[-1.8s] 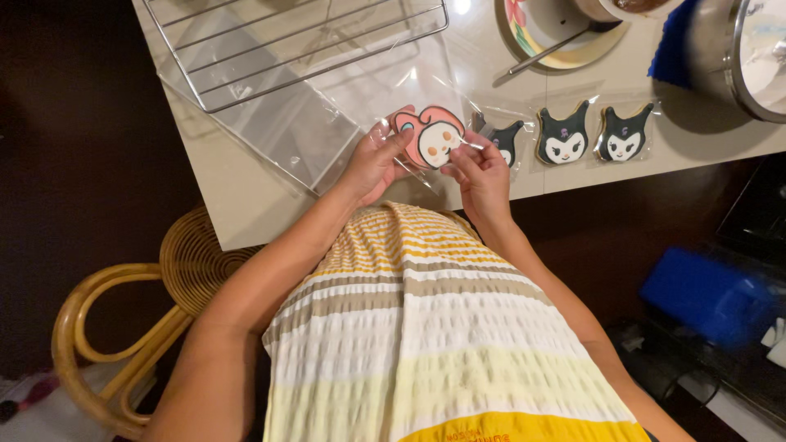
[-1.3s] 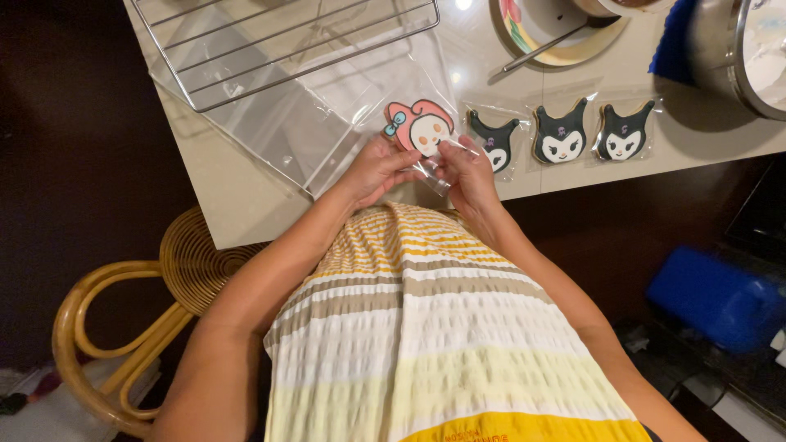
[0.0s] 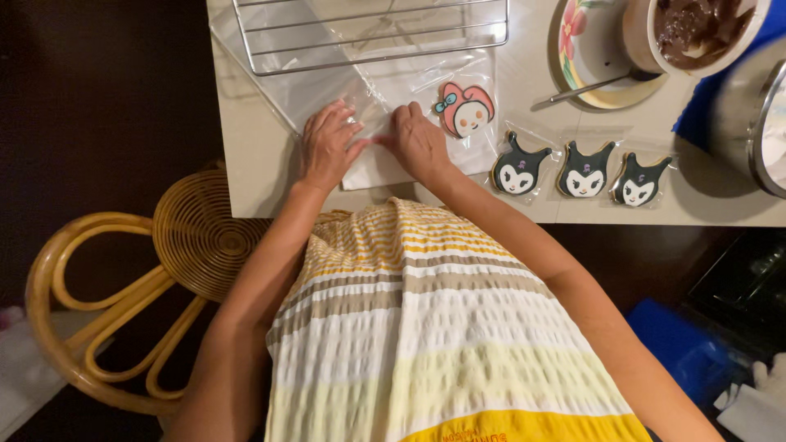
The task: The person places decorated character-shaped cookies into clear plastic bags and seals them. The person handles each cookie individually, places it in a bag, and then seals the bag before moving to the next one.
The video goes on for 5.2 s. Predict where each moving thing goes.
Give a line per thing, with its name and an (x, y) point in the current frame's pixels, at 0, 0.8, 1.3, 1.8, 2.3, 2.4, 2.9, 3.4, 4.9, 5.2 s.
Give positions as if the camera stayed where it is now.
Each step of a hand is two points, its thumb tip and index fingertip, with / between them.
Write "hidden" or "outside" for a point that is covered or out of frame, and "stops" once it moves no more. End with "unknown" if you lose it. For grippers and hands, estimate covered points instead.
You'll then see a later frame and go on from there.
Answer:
pink bunny cookie: hidden hidden hidden hidden hidden hidden hidden outside (429, 92) (446, 112)
clear plastic bag: (344, 104) (377, 116) (398, 98) (409, 98) (394, 93) (399, 82) (361, 48) (265, 41) (362, 72) (417, 107)
left hand: (365, 144)/(361, 126) (389, 126)/(402, 101) (373, 94)/(347, 56) (382, 79)/(393, 74) (354, 91)/(374, 80) (351, 82)/(356, 80) (365, 65)/(373, 47) (291, 17)/(295, 15) (380, 51)/(382, 49) (407, 84)/(411, 83)
right hand: (381, 137)/(399, 120) (457, 97)/(491, 49) (456, 98)/(452, 96) (425, 134)/(421, 130) (443, 114)/(448, 109) (452, 102)/(456, 91) (419, 106)/(411, 80) outside (414, 123)/(468, 73) (422, 137)/(497, 72)

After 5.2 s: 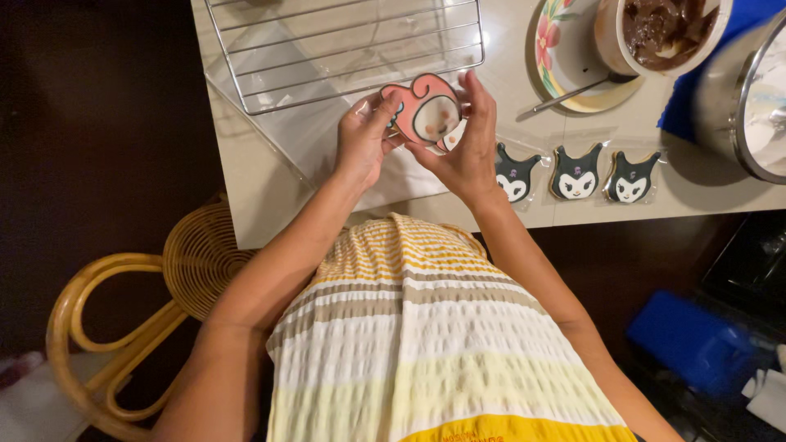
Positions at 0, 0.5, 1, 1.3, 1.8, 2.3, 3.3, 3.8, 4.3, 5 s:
pink bunny cookie: (424, 110) (438, 151) (436, 169) (422, 145) (421, 102) (413, 125) stops
pink bunny cookie: hidden hidden hidden hidden hidden hidden hidden hidden outside (351, 38)
clear plastic bag: (399, 110) (428, 149) (431, 172) (414, 147) (415, 105) (409, 124) stops
clear plastic bag: hidden hidden hidden hidden hidden (352, 154) (360, 147) (354, 141) (190, 63) (218, 52)
left hand: (393, 95)/(397, 94) (417, 142)/(428, 149) (428, 186)/(432, 178) (411, 168)/(415, 154) (418, 127)/(422, 123) (359, 177)/(350, 145) (360, 179)/(367, 167) (360, 148)/(364, 144) (255, 53)/(263, 54) (280, 40)/(289, 46)
right hand: (411, 144)/(473, 76) (442, 180)/(508, 123) (440, 206)/(485, 151) (441, 190)/(474, 135) (446, 145)/(471, 112) (402, 196)/(397, 187) (377, 132)/(387, 108) (375, 78)/(396, 17) (327, 16)/outside (354, 84)/(384, 10)

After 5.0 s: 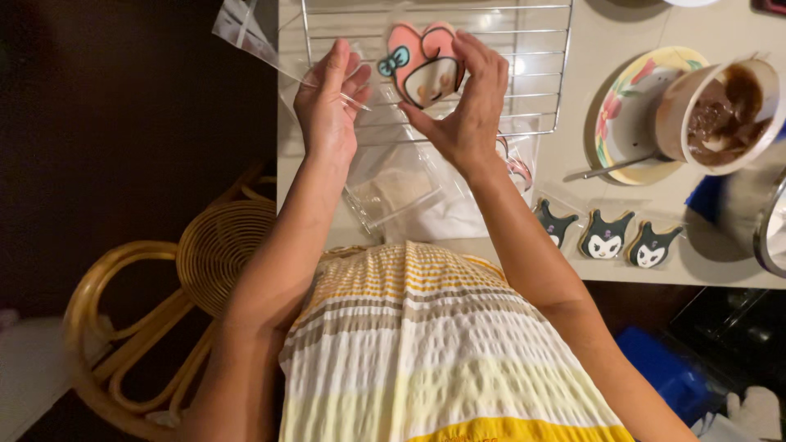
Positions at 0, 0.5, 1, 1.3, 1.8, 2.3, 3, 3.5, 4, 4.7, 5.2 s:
pink bunny cookie: (422, 65) (464, 132) (475, 192) (452, 219) (416, 217) (416, 229) (515, 147) (528, 146) stops
clear plastic bag: (280, 55) (371, 92) (442, 185) (438, 211) (405, 210) (406, 221) (507, 142) (536, 152) stops
clear plastic bag: hidden hidden hidden hidden hidden hidden hidden hidden (372, 180) (391, 181) (337, 60)
left hand: (339, 50)/(343, 54) (423, 111)/(423, 109) (462, 193)/(469, 194) (436, 224)/(442, 230) (408, 243)/(413, 244) (394, 236)/(402, 229) (501, 161)/(491, 135) (384, 200)/(381, 175) (373, 204)/(370, 202) (343, 167)/(362, 140) (311, 67)/(312, 64)
right hand: (405, 102)/(457, 41) (445, 155)/(492, 110) (475, 224)/(548, 182) (494, 225)/(500, 188) (448, 230)/(441, 219) (455, 252)/(441, 242) (536, 182)/(530, 172) (533, 182)/(540, 170) (405, 221)/(400, 208) (416, 140)/(420, 136) (408, 50)/(413, 23)

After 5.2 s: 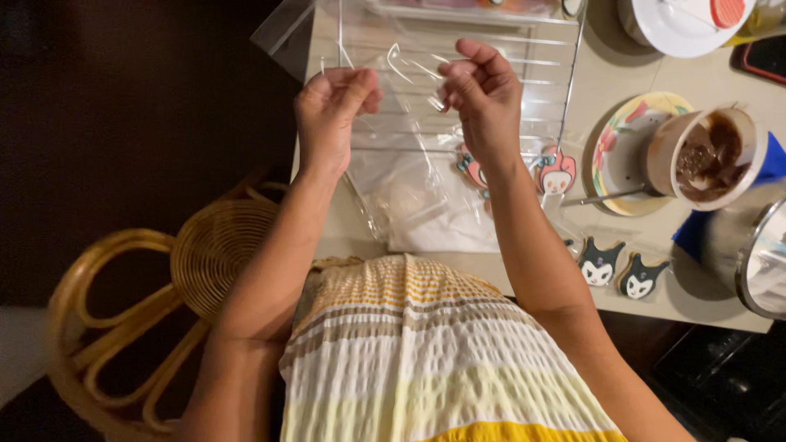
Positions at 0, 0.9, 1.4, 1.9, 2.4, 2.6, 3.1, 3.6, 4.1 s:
pink bunny cookie: hidden outside outside (463, 96) (497, 253) (484, 264) (449, 252) (463, 248) (485, 232)
clear plastic bag: (387, 74) outside outside (389, 105) (481, 245) (473, 262) (448, 252) (465, 255) (479, 232)
left hand: (365, 77)/(363, 75) outside/(271, 4) outside (397, 72)/(396, 72) (480, 244)/(478, 244) (472, 262)/(471, 261) (452, 265)/(456, 259) (470, 280)/(469, 277) (455, 266)/(459, 259)
right hand: (454, 69)/(458, 47) outside (375, 13)/outside (441, 130)/(496, 97) (484, 273)/(561, 253) (473, 283)/(547, 259) (453, 281)/(506, 238) (521, 271)/(486, 251) (508, 241)/(495, 219)

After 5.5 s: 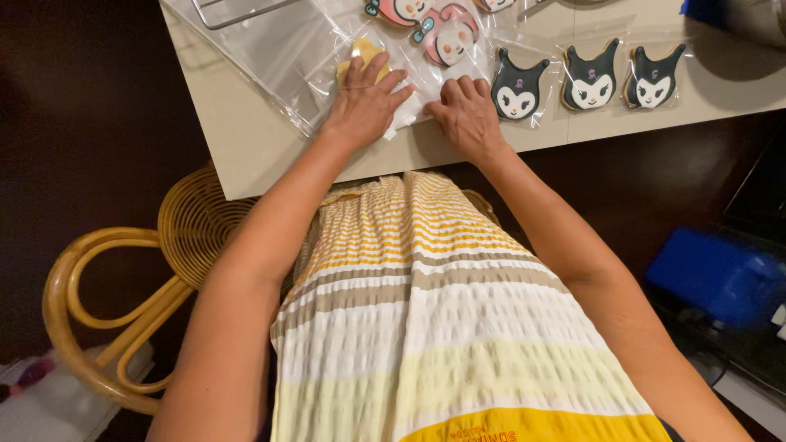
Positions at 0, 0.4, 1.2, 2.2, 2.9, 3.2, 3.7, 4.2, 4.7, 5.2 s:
pink bunny cookie: (361, 64) (361, 69) (352, 66) (388, 83) stops
clear plastic bag: (362, 76) (358, 77) (351, 70) (390, 109) (390, 109) (390, 109) (390, 109) (390, 109) (390, 109) (386, 65)
pack of clear plastic bags: (270, 52) (270, 52) (270, 52) (279, 47) (278, 64) (277, 69) (278, 73) (278, 72) (270, 51) (269, 50)
left hand: (389, 105)/(410, 88) (392, 102)/(408, 88) (380, 94)/(402, 78) (332, 47)/(322, 42) (326, 49)/(322, 34) (327, 48)/(324, 32) (323, 53)/(311, 25) (330, 60)/(326, 19) (327, 74)/(321, 40) (395, 130)/(401, 121)
right hand: (434, 111)/(429, 107) (420, 107)/(428, 108) (451, 142)/(450, 141) (354, 84)/(353, 32) (344, 71)/(349, 57) (341, 64)/(344, 44) (341, 41)/(340, 28) (340, 45)/(336, 31) (460, 80)/(438, 63) (454, 79)/(436, 64)

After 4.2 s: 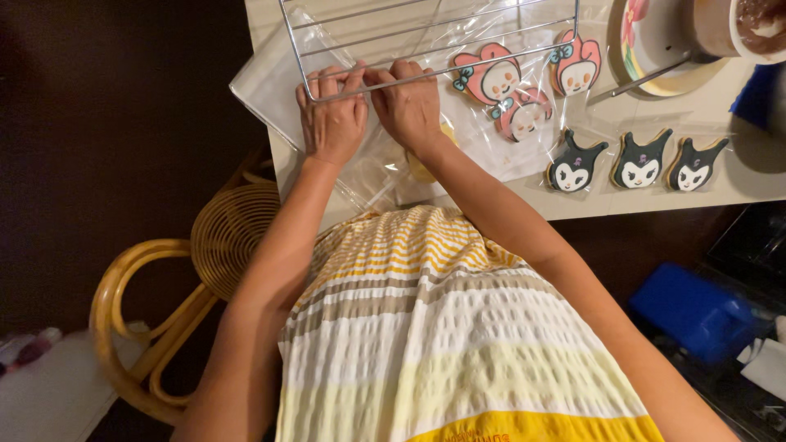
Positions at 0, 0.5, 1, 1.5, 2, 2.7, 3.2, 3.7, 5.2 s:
pink bunny cookie: (429, 153) (429, 153) (429, 153) (415, 115) (396, 118) (391, 116) (384, 117) (381, 116) (394, 125)
clear plastic bag: (424, 160) (424, 160) (419, 115) (396, 114) (392, 116) (391, 114) (388, 115) (386, 115) (392, 122)
pack of clear plastic bags: (313, 108) (308, 89) stops
left hand: (361, 98)/(363, 62) (357, 110)/(356, 80) (416, 166)/(422, 159) (372, 159)/(371, 156) (374, 158)/(372, 156) (374, 161)/(372, 158) (372, 161)/(370, 158) (371, 159)/(368, 157) (370, 158)/(374, 148)
right hand: (373, 86)/(371, 73) (483, 128)/(464, 112) (477, 124)/(461, 109) (419, 149)/(432, 133) (423, 136)/(426, 123) (415, 135)/(409, 113) (413, 136)/(431, 79) (434, 144)/(426, 106) (440, 148)/(428, 138)

